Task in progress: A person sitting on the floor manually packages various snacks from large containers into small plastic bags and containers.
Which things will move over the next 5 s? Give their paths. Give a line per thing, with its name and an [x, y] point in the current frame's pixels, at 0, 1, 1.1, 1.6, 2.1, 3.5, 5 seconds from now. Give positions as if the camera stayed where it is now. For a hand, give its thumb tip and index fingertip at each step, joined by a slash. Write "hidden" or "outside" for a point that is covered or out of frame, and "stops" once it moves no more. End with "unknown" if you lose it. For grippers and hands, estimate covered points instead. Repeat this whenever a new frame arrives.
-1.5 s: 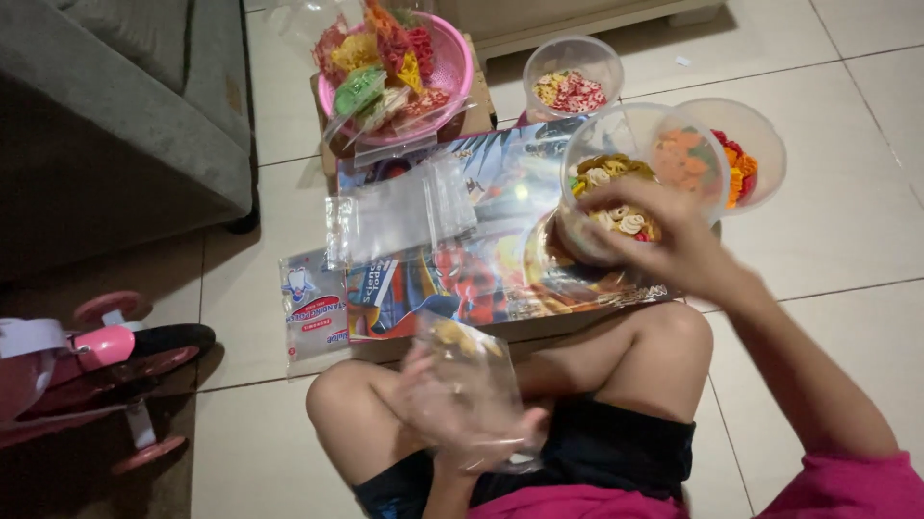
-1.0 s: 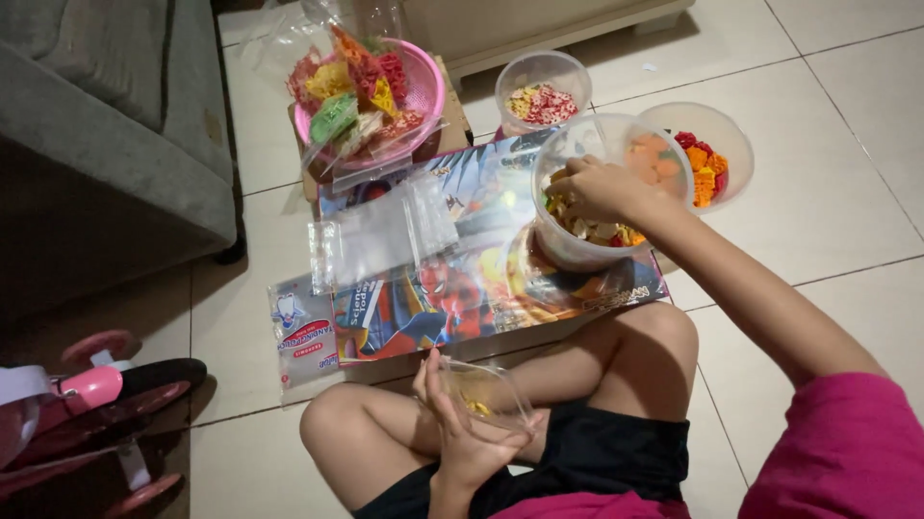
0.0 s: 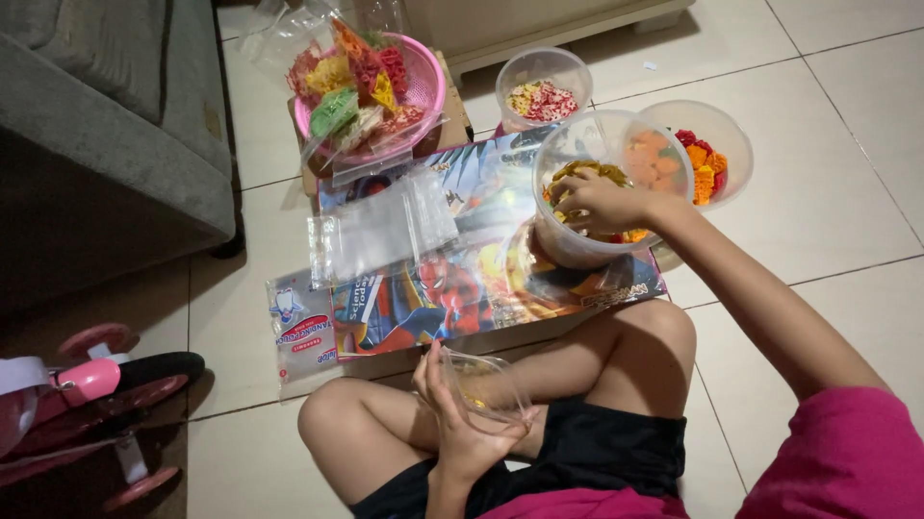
small clear zip bag with yellow snacks: [482, 391] [480, 384] [482, 385] [493, 412] [480, 389] [500, 375] [471, 397]
left hand: [536, 410]/[438, 345] [540, 399]/[444, 350] [543, 401]/[447, 352] [529, 433]/[428, 355] [541, 419]/[442, 351] [554, 397]/[452, 336] [530, 413]/[423, 362]
right hand: [574, 229]/[562, 223] [517, 389]/[528, 368] [514, 387]/[516, 365] [588, 193]/[582, 167] [591, 181]/[582, 162] [533, 377]/[512, 352] [564, 210]/[557, 206]

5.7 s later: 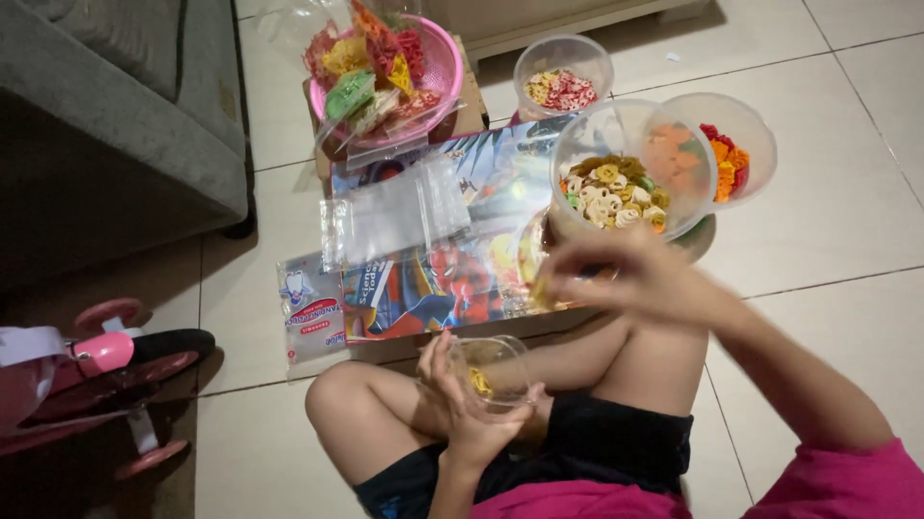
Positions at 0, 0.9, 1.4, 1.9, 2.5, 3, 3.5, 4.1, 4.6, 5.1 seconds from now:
small clear zip bag with yellow snacks: [488, 373] [467, 377] [481, 367] [485, 378] [463, 382] [468, 380] [489, 377] [474, 389] [476, 389] [482, 390]
left hand: [539, 389]/[443, 336] [521, 396]/[423, 348] [538, 383]/[433, 331] [541, 393]/[445, 341] [520, 387]/[416, 346] [525, 388]/[422, 343] [538, 390]/[439, 340] [529, 388]/[429, 349] [531, 395]/[430, 351] [534, 400]/[436, 350]
right hand: [558, 295]/[547, 281] [610, 186]/[594, 168] [577, 183]/[571, 164] [520, 393]/[509, 372] [614, 163]/[597, 150] [611, 165]/[606, 155] [539, 338]/[529, 325] [584, 208]/[585, 185] [611, 169]/[604, 167] [611, 160]/[597, 139]

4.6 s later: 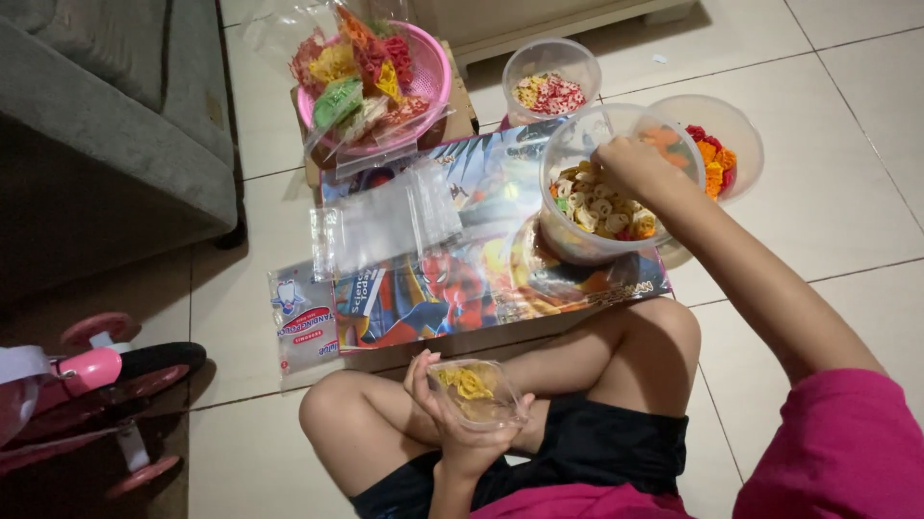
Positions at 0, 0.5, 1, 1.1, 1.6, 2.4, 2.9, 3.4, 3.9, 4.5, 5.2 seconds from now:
left hand: [529, 399]/[427, 356] [532, 404]/[433, 355] [536, 404]/[437, 354] [536, 404]/[437, 354] [534, 401]/[440, 349] [534, 400]/[442, 349] [537, 413]/[449, 355] [530, 410]/[432, 353] [533, 408]/[434, 356] [547, 408]/[452, 349] [495, 407]/[424, 358]
right hand: [605, 173]/[598, 171] [605, 164]/[590, 144] [617, 152]/[586, 149] [608, 155]/[584, 149] [607, 183]/[584, 162] [580, 190]/[576, 165] [529, 399]/[487, 380] [574, 194]/[563, 178] [578, 187]/[575, 176] [538, 402]/[515, 384] [606, 163]/[566, 159]

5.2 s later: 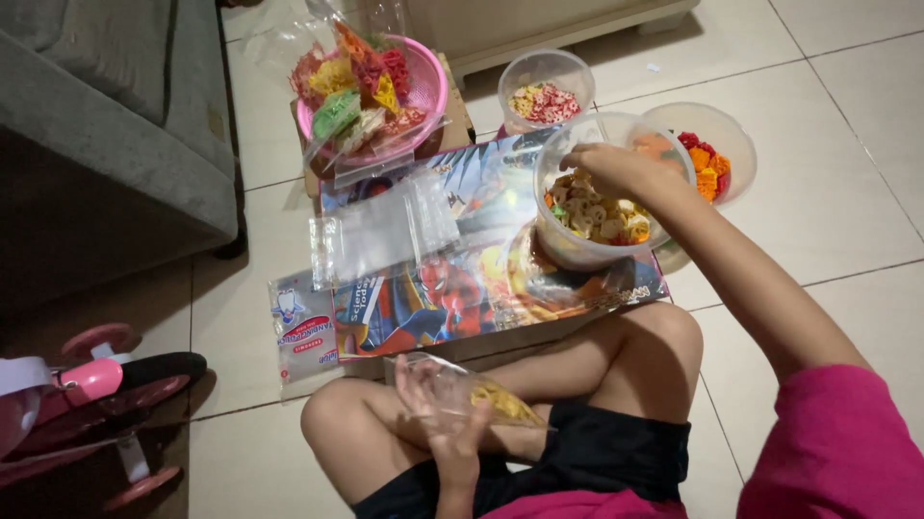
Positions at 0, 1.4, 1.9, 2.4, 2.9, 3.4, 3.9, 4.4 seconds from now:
small clear zip bag with yellow snacks: [476, 395] [489, 401] stops
left hand: [494, 416]/[422, 367] [546, 412]/[442, 363] [543, 415]/[436, 398] [541, 416]/[452, 381] [542, 415]/[446, 378] [544, 415]/[458, 370] [540, 417]/[447, 367] [538, 416]/[446, 366]
right hand: [601, 170]/[561, 166] [525, 410]/[496, 384] [604, 181]/[595, 160] [614, 209]/[590, 192] [605, 194]/[596, 191] [616, 187]/[613, 187] [621, 189]/[624, 192] [625, 195]/[618, 192]

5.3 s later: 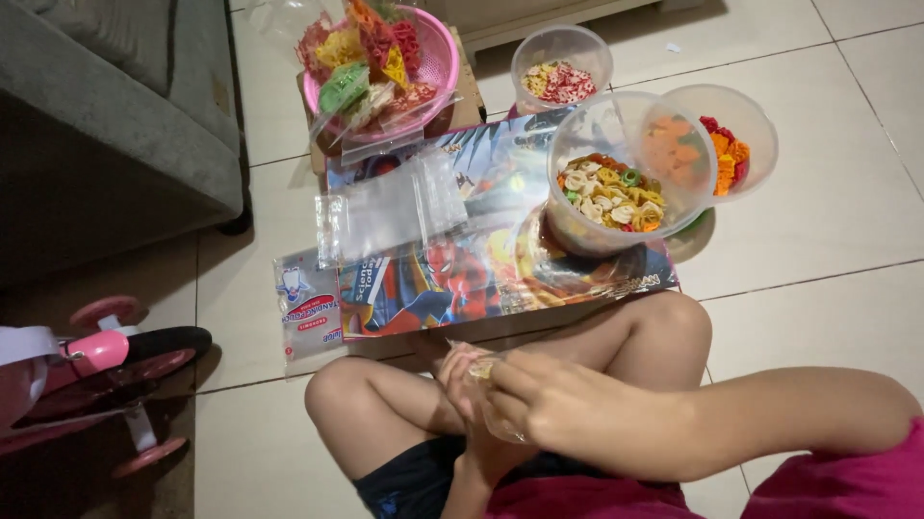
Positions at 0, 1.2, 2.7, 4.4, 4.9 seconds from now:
small clear zip bag with yellow snacks: [488, 392] [480, 376] [482, 381] [481, 393] [468, 393]
left hand: [532, 396]/[443, 348] [552, 413]/[461, 353] [531, 400]/[438, 344] [514, 424]/[451, 343] [504, 421]/[441, 345]
right hand: [517, 421]/[492, 402] [531, 419]/[477, 391] [598, 176]/[593, 170] [630, 185]/[625, 180] [603, 177]/[597, 163]

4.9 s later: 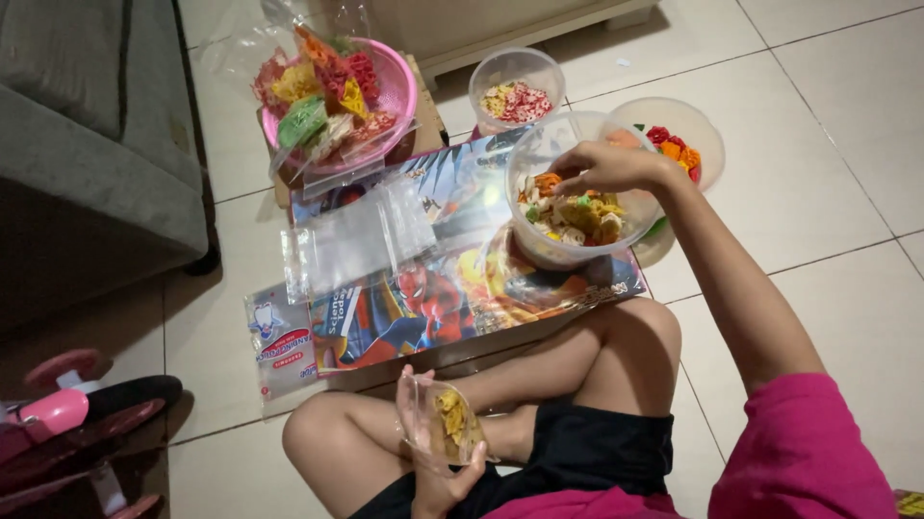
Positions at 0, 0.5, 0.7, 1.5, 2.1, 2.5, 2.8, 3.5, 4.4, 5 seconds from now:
small clear zip bag with yellow snacks: [445, 422] [450, 419] [448, 420] [447, 421] [446, 420] [444, 420] [445, 421] [453, 417] [482, 422] [472, 427]
left hand: [483, 448]/[414, 376] [488, 446]/[428, 377] [484, 444]/[423, 379] [492, 441]/[411, 381] [490, 441]/[412, 377] [488, 443]/[409, 376] [486, 443]/[407, 376] [498, 436]/[416, 376] [535, 424]/[433, 388] [489, 427]/[395, 382]
right hand: [561, 197]/[555, 183] [569, 236]/[530, 216] [573, 207]/[565, 204] [573, 231]/[542, 225] [569, 239]/[571, 247] [593, 245]/[583, 258] [597, 242]/[582, 253] [568, 188]/[555, 192] [513, 422]/[462, 406] [512, 399]/[457, 353]

